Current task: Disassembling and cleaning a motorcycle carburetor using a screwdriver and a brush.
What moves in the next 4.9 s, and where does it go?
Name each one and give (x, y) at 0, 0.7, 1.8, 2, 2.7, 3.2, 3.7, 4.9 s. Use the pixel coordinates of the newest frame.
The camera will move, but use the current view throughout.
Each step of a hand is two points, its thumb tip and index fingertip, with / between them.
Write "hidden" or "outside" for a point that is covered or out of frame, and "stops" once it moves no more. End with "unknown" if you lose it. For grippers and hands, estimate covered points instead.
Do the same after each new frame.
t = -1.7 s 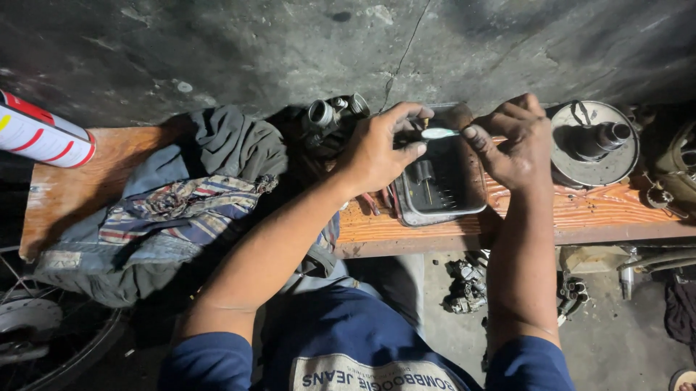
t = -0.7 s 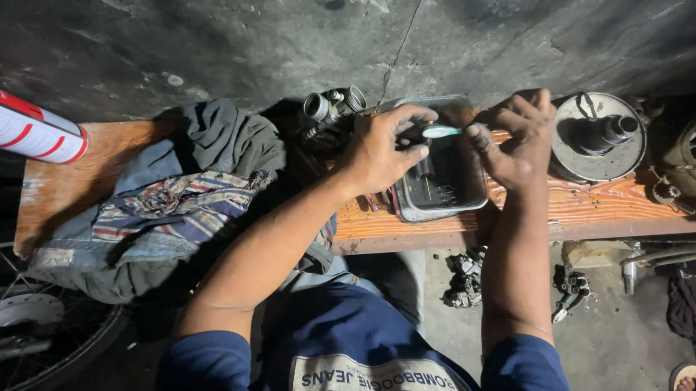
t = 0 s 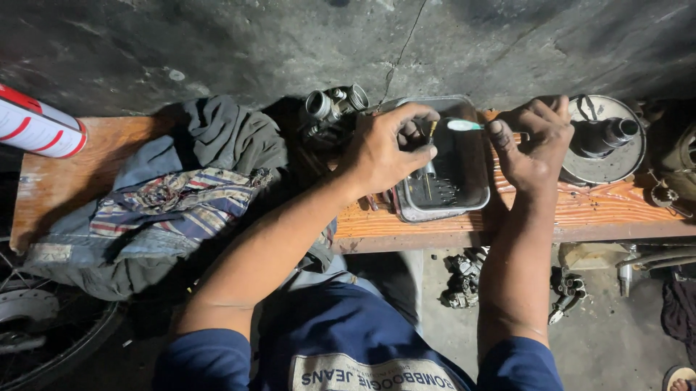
right hand: (491, 127)/(501, 138) (496, 123)/(523, 148) (491, 130)/(500, 135) (490, 134)/(494, 138) (494, 129)/(526, 151) (498, 123)/(523, 149) (494, 131)/(519, 154) (491, 131)/(511, 147)

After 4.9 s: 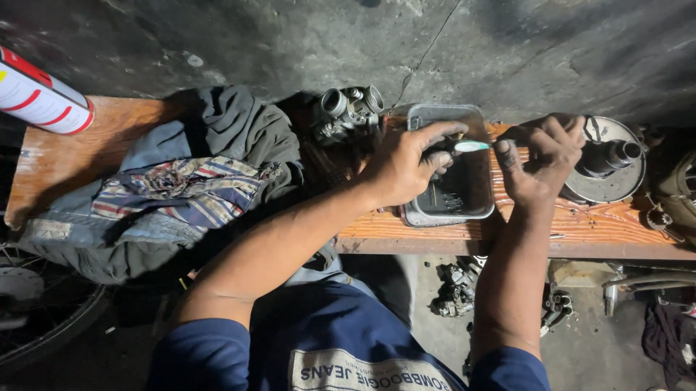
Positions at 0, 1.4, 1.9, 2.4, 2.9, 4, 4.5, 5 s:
white and green toothbrush: (485, 146) (501, 148) (495, 147) (488, 149) (478, 153) (477, 153) (495, 148) (510, 143)
left hand: (448, 160)/(465, 126) (456, 156)/(458, 142) (455, 159)/(457, 136) (456, 172)/(461, 143) (456, 171)/(459, 137) (458, 169)/(463, 134) (460, 164)/(467, 134) (458, 160)/(470, 135)
right hand: (502, 141)/(520, 159) (519, 143)/(517, 149) (510, 139)/(532, 166) (506, 148)/(532, 168) (496, 147)/(522, 166) (496, 148)/(514, 162) (513, 147)/(504, 144) (529, 141)/(513, 145)

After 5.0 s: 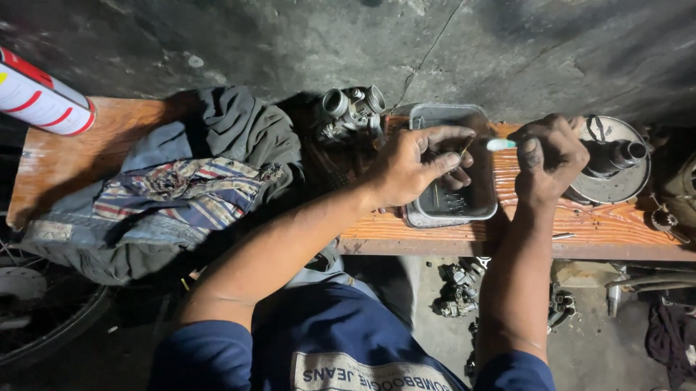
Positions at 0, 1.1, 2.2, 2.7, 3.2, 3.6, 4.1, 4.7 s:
white and green toothbrush: (512, 144) (504, 139) (479, 148) (496, 143) (491, 141) (477, 153) (501, 134) (477, 145)
left hand: (460, 161)/(472, 136) (455, 157)/(469, 134) (452, 156)/(466, 132) (450, 155)/(464, 130) (449, 150)/(464, 130) stops
right hand: (531, 143)/(516, 146) (520, 136)/(518, 135) (494, 147)/(495, 140) (512, 143)/(511, 132) (501, 142)/(506, 137) (493, 156)/(497, 145) (514, 136)/(521, 134) (491, 145)/(500, 138)

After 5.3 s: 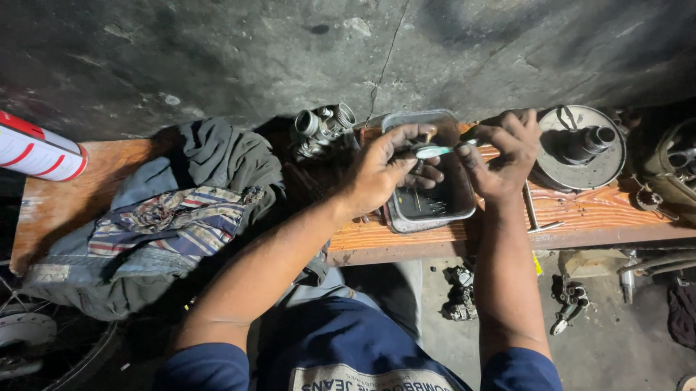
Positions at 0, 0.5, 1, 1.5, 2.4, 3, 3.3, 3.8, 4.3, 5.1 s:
white and green toothbrush: (448, 149) (461, 135) (449, 150) (469, 137) (450, 153) (458, 153) (457, 147) (469, 140) stops
right hand: (459, 148)/(469, 141) (472, 138)/(481, 131) (461, 147)/(470, 140) (479, 139)/(485, 132) (464, 154)/(472, 144) (471, 156)/(478, 142) (468, 149)/(474, 139) (477, 140)/(484, 134) (471, 140)/(477, 133) (475, 145)/(479, 135)

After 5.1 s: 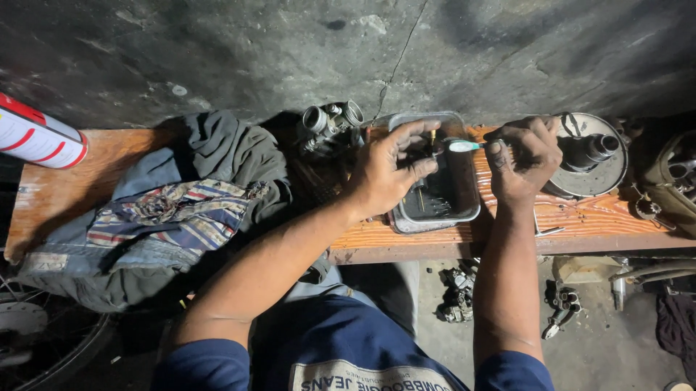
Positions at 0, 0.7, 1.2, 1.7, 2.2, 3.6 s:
left hand: (433, 161)/(433, 121) (435, 162)/(435, 126) (435, 164)/(433, 127) (438, 166)/(439, 130) (442, 172)/(442, 132) (428, 153)/(429, 113)
right hand: (485, 148)/(487, 139) (480, 146)/(484, 139) (483, 147)/(486, 141) (480, 149)/(484, 143) (475, 151)/(481, 143) (465, 151)/(473, 143)

